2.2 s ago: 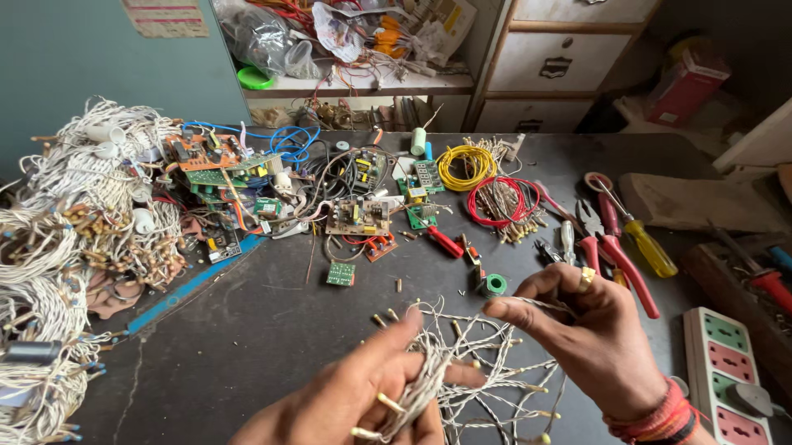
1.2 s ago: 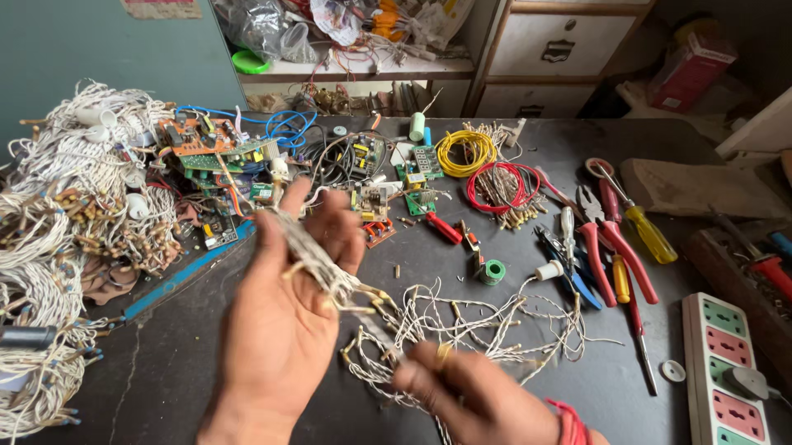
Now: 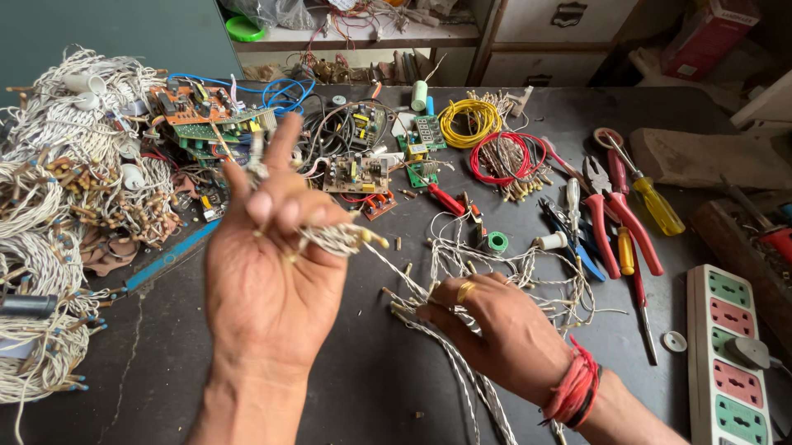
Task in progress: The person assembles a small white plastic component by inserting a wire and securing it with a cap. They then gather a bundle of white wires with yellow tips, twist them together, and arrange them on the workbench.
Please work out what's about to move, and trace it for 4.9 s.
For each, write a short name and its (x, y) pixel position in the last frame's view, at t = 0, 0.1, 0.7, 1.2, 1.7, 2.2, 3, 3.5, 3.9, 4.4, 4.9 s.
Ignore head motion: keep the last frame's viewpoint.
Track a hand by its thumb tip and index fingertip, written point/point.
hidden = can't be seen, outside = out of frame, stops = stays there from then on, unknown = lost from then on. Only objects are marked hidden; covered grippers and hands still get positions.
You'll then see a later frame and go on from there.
white string lights with yellow tips: (324, 235) (302, 208) (421, 291) (345, 257) (353, 229) (417, 300) (391, 263) (353, 271) (382, 236) (419, 298) (297, 219)
left hand: (218, 155)/(295, 109) (228, 167)/(290, 126) (428, 262)/(422, 302) (248, 188)/(321, 157) (387, 229)/(370, 201) (403, 248)/(468, 311) (417, 262)/(406, 294) (301, 195)/(376, 177) (411, 248)/(404, 223) (411, 239)/(418, 313) (222, 172)/(256, 144)
right hand: (424, 323)/(435, 314) (422, 323)/(423, 306) (475, 275)/(467, 255) (429, 320)/(428, 335) (455, 296)/(449, 281) (465, 267)/(466, 277) (467, 287)/(462, 286) (446, 282)/(460, 307) (424, 320)/(424, 306) (497, 243)/(494, 280) (421, 351)/(424, 353)

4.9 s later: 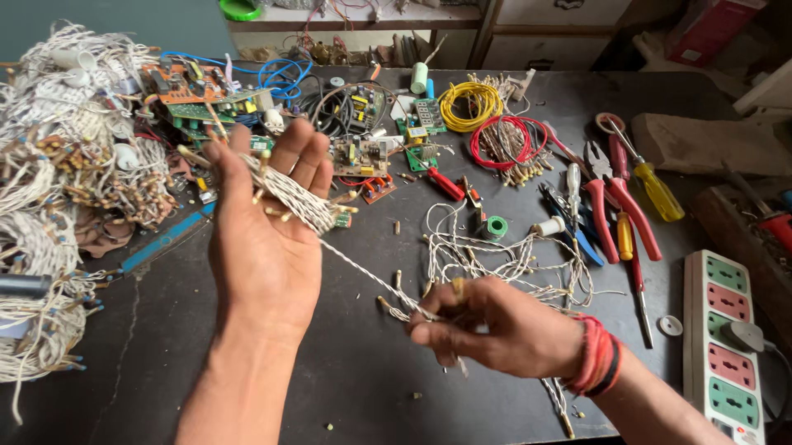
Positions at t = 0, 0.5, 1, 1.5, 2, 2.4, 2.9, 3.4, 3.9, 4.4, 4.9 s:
white string lights with yellow tips: (295, 200) (361, 224) (331, 211) (396, 255) (355, 222) (371, 214) (331, 209) (392, 250) (358, 231) (390, 239) (363, 222)
left hand: (218, 151)/(253, 124) (405, 228)/(391, 187) (249, 163)/(324, 127) (413, 232)/(408, 274) (278, 160)/(367, 137) (401, 224)/(390, 217) (243, 160)/(288, 129) (428, 245)/(411, 257) (277, 153)/(377, 134) (443, 233)/(411, 204) (411, 222)/(395, 255)
right hand: (420, 334)/(422, 336) (462, 280)/(455, 272) (438, 296)/(457, 322) (487, 241)/(480, 237) (438, 288)/(447, 315) (466, 272)/(453, 272) (458, 282)/(468, 307) (456, 275)/(469, 270) (447, 276)/(463, 303) (445, 317)/(429, 297) (469, 248)/(468, 251)

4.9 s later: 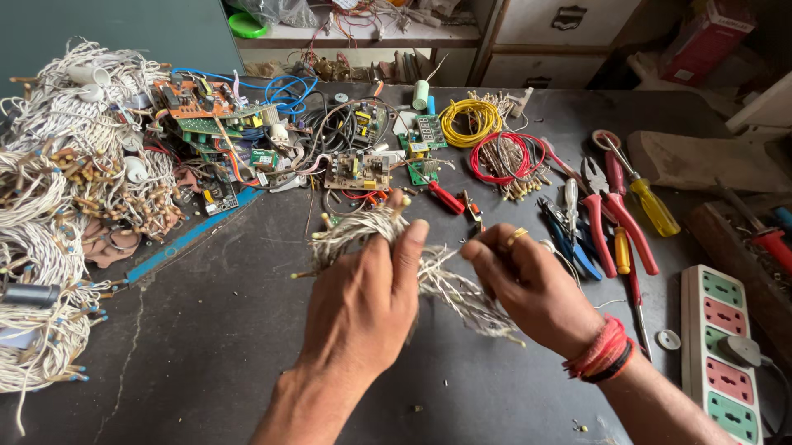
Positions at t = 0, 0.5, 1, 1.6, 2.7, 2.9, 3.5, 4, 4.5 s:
white string lights with yellow tips: (365, 235) (343, 231) (357, 230) (281, 216) (345, 248) (322, 243) (395, 290) (275, 227) (361, 281)
left hand: (413, 235)/(397, 267) (396, 214)/(383, 215) (413, 242)/(406, 226) (333, 189)/(347, 224) (242, 178)/(343, 163) (295, 183)/(320, 173) (366, 211)/(461, 286) (186, 183)/(258, 149) (421, 271)/(390, 312)
right hand: (469, 261)/(468, 264) (444, 308)/(442, 272) (448, 298)/(438, 268) (658, 191)/(669, 194) (429, 313)/(439, 327) (409, 348)/(406, 333) (464, 280)/(468, 267) (444, 303)/(426, 290) (574, 194)/(561, 202)

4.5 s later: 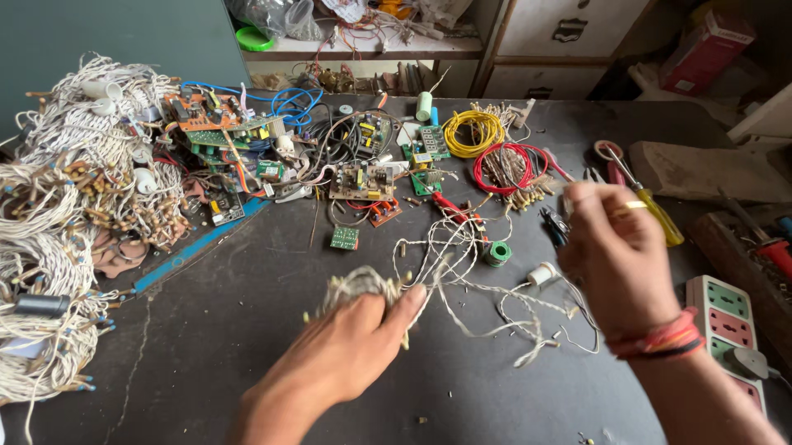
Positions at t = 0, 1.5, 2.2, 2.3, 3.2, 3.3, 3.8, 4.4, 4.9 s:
white string lights with yellow tips: (365, 290) (400, 290) (410, 298) (382, 279) (370, 277) (373, 278) (372, 274) (370, 273) (395, 293)
grey electrical plug: (749, 362) (749, 362) (749, 362) (748, 362) (747, 362) (745, 360) (775, 366) hidden hidden
left hand: (424, 281)/(394, 321) (380, 221)/(435, 281) (415, 252)/(446, 329) (373, 226)/(419, 289) (362, 217)/(402, 277) (365, 217)/(405, 281) (366, 222)/(405, 288) (368, 222)/(407, 289) (394, 237)/(434, 301)
right hand: (576, 205)/(563, 213) (450, 290)/(434, 286) (507, 284)/(503, 268) (568, 272)/(561, 248) (747, 374)/(731, 341) (746, 375)/(726, 343) (765, 384)/(733, 347) outside (477, 285)/(463, 264)

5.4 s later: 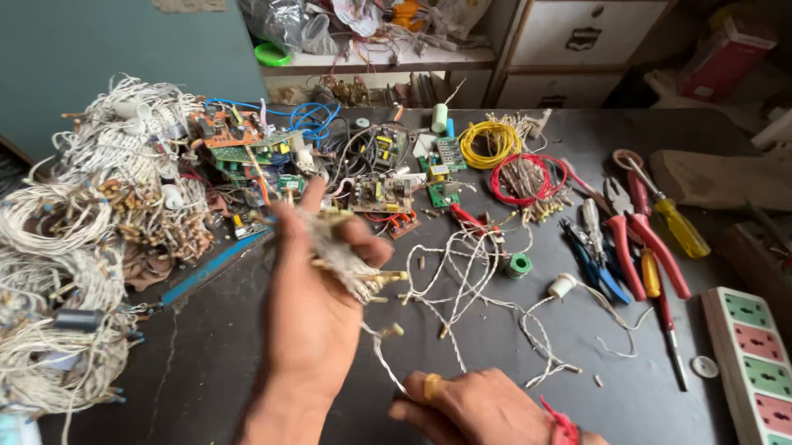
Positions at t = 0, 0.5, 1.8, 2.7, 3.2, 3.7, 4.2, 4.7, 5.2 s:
white string lights with yellow tips: (340, 257) (448, 339) (327, 264) (373, 274) (403, 294) (330, 280) (420, 304) (351, 263) (382, 273)
left hand: (293, 216)/(332, 178) (438, 282)/(486, 372) (249, 212)/(317, 182) (292, 215)/(380, 194) (457, 300)/(444, 344) (260, 207)/(329, 186) (464, 304)/(442, 317) (276, 209)/(338, 196) (437, 277)/(404, 319)
right hand: (409, 395)/(417, 386) (502, 297)/(500, 304) (432, 365)/(444, 370) (456, 330)/(463, 325) (484, 321)/(495, 300) (457, 334)/(466, 329) (504, 299)/(507, 292) (456, 357)/(461, 368) (520, 279)/(506, 287)

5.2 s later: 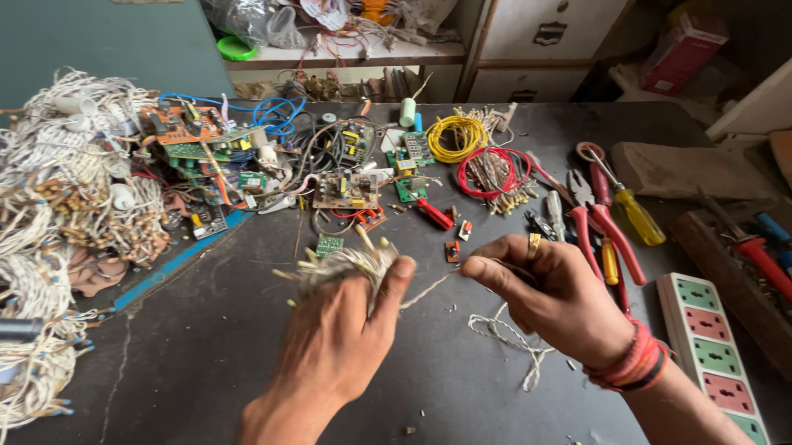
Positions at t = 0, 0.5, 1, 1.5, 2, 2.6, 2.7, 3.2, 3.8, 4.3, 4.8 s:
white string lights with yellow tips: (346, 269) (279, 246) (371, 306) (320, 245) (397, 318) (335, 282) (348, 280) (379, 308) (383, 298) (396, 292) (387, 289)
left hand: (401, 271)/(371, 315) (195, 181)/(302, 186) (326, 245)/(404, 305) (361, 242)/(372, 275) (387, 260)/(435, 344) (331, 220)/(359, 223) (357, 233)/(385, 239) (379, 256)/(393, 264) (413, 277)/(419, 259) (423, 291)/(414, 245) (418, 292)/(423, 265)
right hand: (482, 271)/(470, 279) (409, 357)/(405, 343) (455, 295)/(471, 298) (421, 351)/(413, 332) (456, 285)/(444, 302) (405, 359)/(382, 333) (408, 350)/(391, 331) (421, 320)/(417, 321) (431, 313)/(422, 303) (453, 283)/(453, 285) (409, 341)/(407, 304)

